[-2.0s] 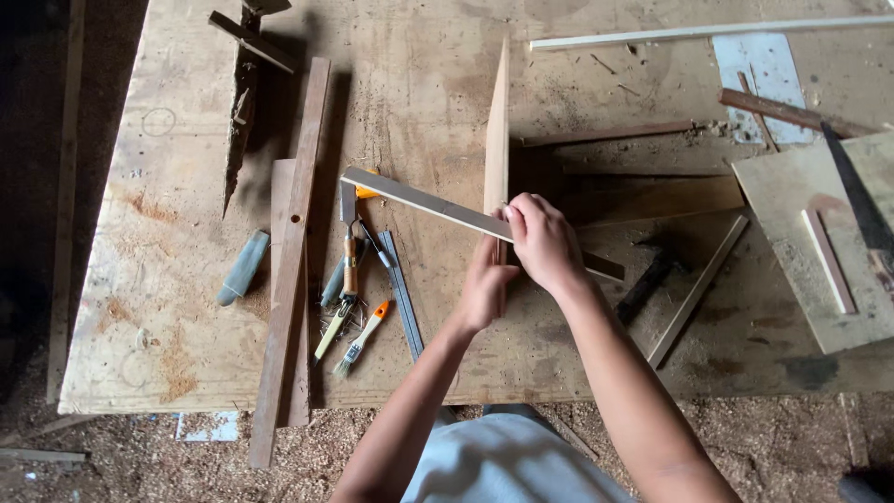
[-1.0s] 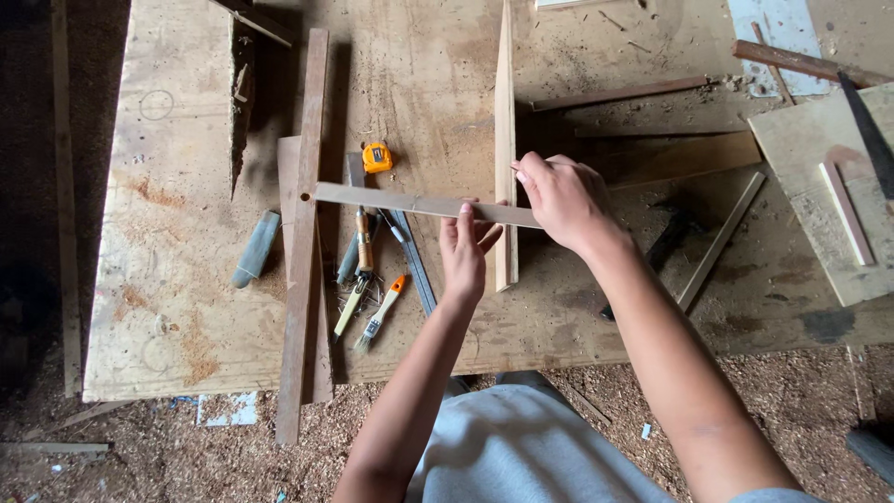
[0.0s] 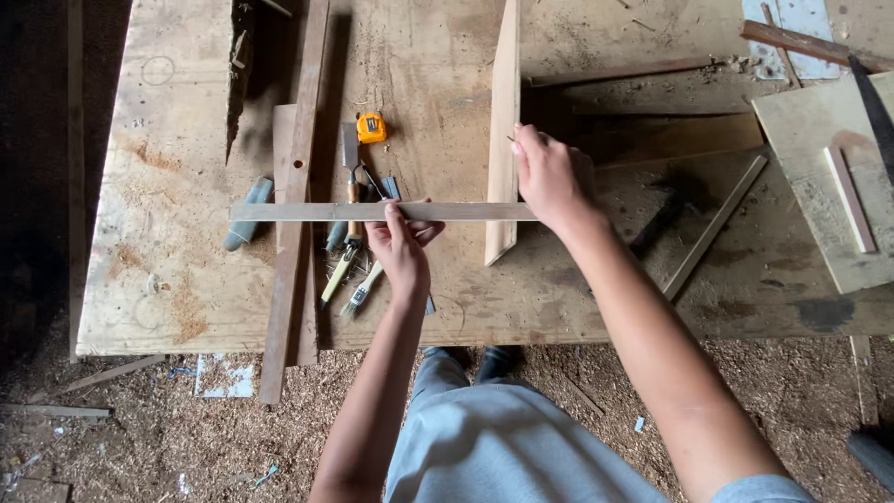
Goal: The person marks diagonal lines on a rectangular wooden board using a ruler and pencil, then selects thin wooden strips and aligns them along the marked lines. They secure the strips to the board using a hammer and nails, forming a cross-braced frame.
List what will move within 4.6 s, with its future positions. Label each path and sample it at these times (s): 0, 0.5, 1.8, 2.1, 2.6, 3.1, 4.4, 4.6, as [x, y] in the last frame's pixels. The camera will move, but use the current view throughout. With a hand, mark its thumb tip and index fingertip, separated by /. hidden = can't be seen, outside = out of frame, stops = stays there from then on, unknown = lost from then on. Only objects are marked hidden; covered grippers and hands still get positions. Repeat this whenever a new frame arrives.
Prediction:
thin wooden strip: [391, 211] [384, 217] [398, 215] [397, 217] [398, 219] [390, 219] [373, 227] [374, 219]
rectangular wooden board: [504, 129] [501, 141] [516, 138] [521, 138] [518, 136] [524, 138] [517, 143] [517, 143]
small nail: [511, 138] [500, 150] [514, 154] [521, 156] [521, 156] [521, 157] [557, 203] [562, 215]
left hand: [389, 206]/[397, 203] [390, 216]/[395, 209] [503, 245]/[522, 222] [504, 246]/[521, 221] [496, 245]/[524, 225] [494, 246]/[525, 227] [490, 244]/[517, 222] [484, 244]/[513, 223]
right hand: [520, 142]/[521, 145] [516, 157]/[514, 139] [526, 161]/[524, 138] [533, 160]/[534, 134] [534, 162]/[532, 135] [534, 160]/[534, 134] [562, 208]/[562, 194] [561, 228]/[559, 221]

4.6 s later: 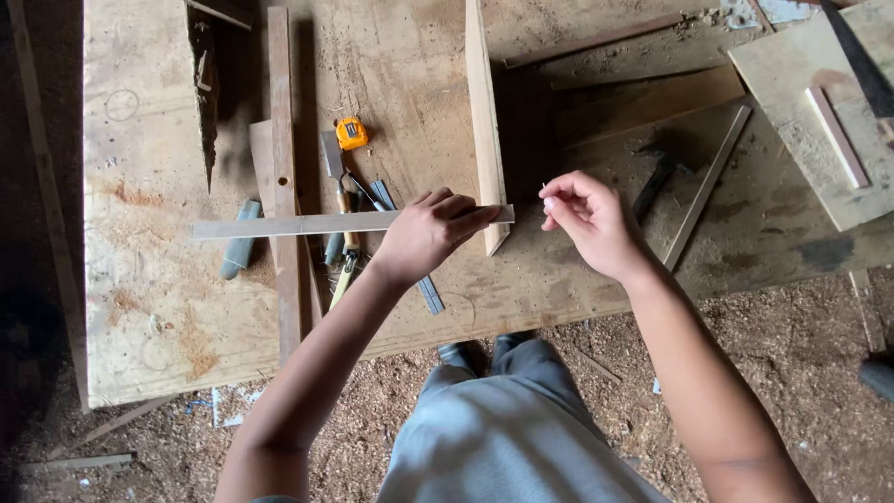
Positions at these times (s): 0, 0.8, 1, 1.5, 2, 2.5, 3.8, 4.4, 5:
thin wooden strip: [353, 222] [354, 224] [354, 221] [360, 223] [366, 224] [373, 232] [356, 224] [360, 233] [353, 234]
small nail: [545, 189] [512, 204] stops
left hand: [470, 230]/[496, 204] [471, 230]/[500, 204] [470, 231]/[500, 204] [475, 232]/[500, 205] [501, 231]/[498, 209] [506, 223]/[504, 209] [503, 224]/[503, 209] [511, 218]/[506, 207] [511, 213]/[507, 205]
right hand: [545, 202]/[542, 195] [520, 205]/[518, 195] [519, 205]/[519, 198] stops

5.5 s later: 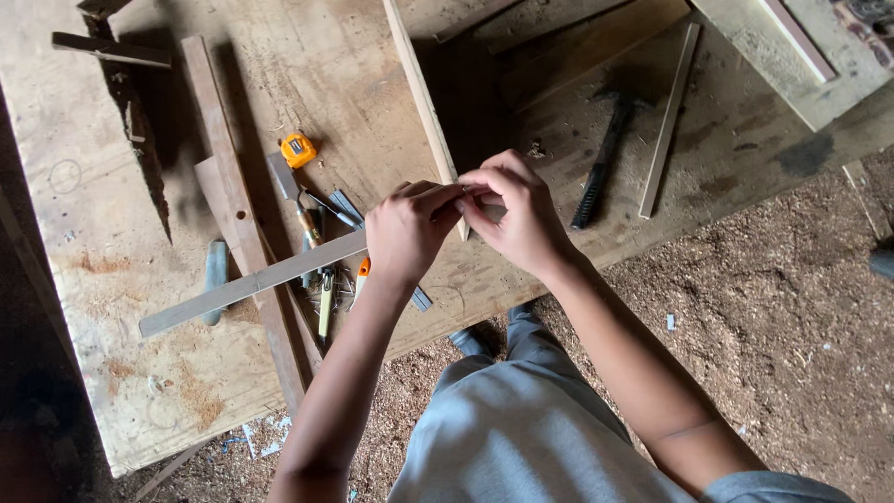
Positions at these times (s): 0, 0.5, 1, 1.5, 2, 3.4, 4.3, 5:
thin wooden strip: [319, 257] [300, 257] [300, 256] [303, 253] [304, 254] [319, 259] stops
claw hammer with black handle: [606, 151] [591, 148] [526, 173] [529, 167] [528, 154] [559, 229] [543, 225] [535, 227]
right hand: [463, 202]/[468, 186] [559, 200]/[596, 187] [506, 216]/[516, 214] [507, 183]/[516, 191] [506, 159]/[518, 185] [533, 223]/[559, 225] [519, 225]/[536, 226] [517, 230]/[530, 224]

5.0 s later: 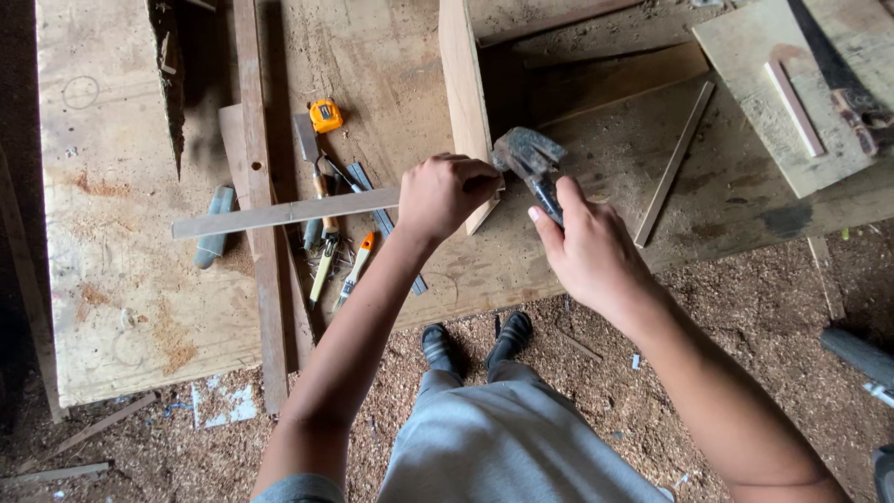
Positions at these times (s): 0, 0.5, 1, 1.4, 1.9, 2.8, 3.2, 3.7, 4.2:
thin wooden strip: [339, 205] [342, 210] [340, 202] [333, 208] [335, 213] [328, 219] [324, 220] stops
claw hammer with black handle: [559, 210] [559, 207] [559, 208] [559, 205] [558, 210] [571, 200] [566, 203] [588, 195] [578, 193]
right hand: [539, 213]/[552, 211] [540, 210]/[554, 214] [540, 211]/[555, 212] [541, 209]/[553, 210] [538, 213]/[552, 212] [548, 205]/[562, 207] [543, 205]/[558, 207] [558, 197]/[570, 202] [554, 205]/[569, 207]

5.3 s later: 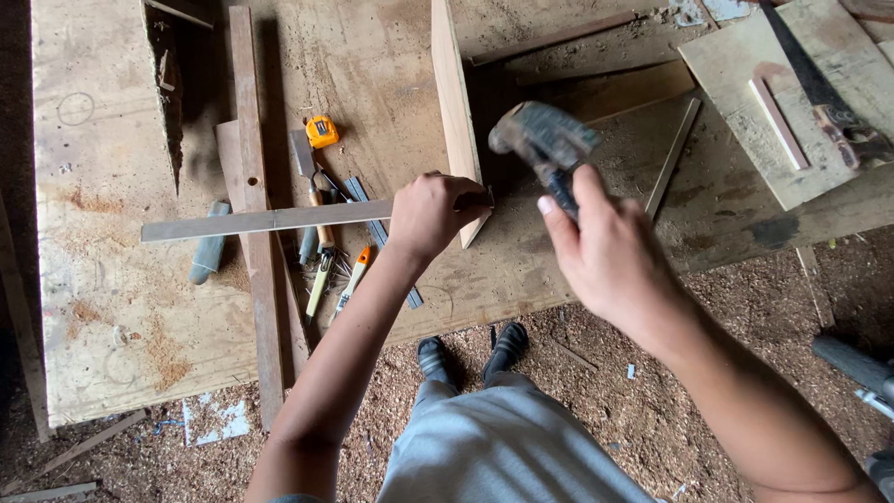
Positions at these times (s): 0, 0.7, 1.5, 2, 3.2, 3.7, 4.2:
thin wooden strip: [319, 215] [319, 221] [318, 228] [320, 237] [321, 251] [310, 247] [318, 249]
claw hammer with black handle: [570, 203] [573, 197] [570, 195] [548, 214] [534, 226] [595, 183] [548, 218]
right hand: [547, 214]/[562, 218] [545, 205]/[559, 207] [546, 210]/[557, 209] [528, 215]/[541, 212] [534, 225]/[546, 220] [553, 195]/[566, 199] [536, 208]/[552, 209]

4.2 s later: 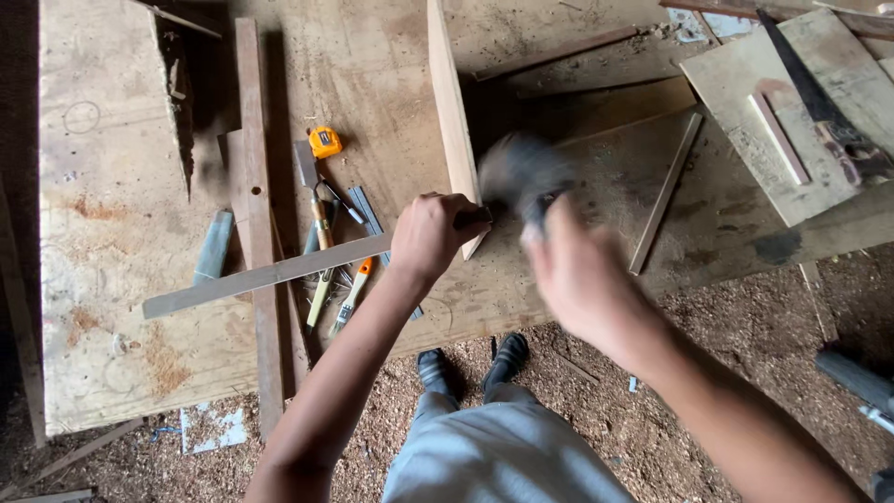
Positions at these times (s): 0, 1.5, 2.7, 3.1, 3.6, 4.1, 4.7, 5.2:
thin wooden strip: [320, 260] [320, 260] [322, 247] [328, 241] [332, 239] [330, 248] stops
claw hammer with black handle: [552, 235] [590, 198] [552, 230] [578, 205] [605, 185] [602, 194] [575, 205] [635, 170]
left hand: [483, 226]/[472, 215] [481, 227]/[473, 214] [482, 233]/[460, 202] [463, 205]/[446, 229] [461, 210]/[448, 222] [466, 210]/[446, 224] [465, 202]/[445, 218] [459, 199]/[440, 221]
right hand: [540, 225]/[556, 225] [550, 211]/[569, 210] [542, 239]/[557, 246] [566, 212]/[576, 231] [595, 196]/[604, 217] [564, 196]/[578, 223] [551, 197]/[563, 218] [570, 171]/[578, 192]

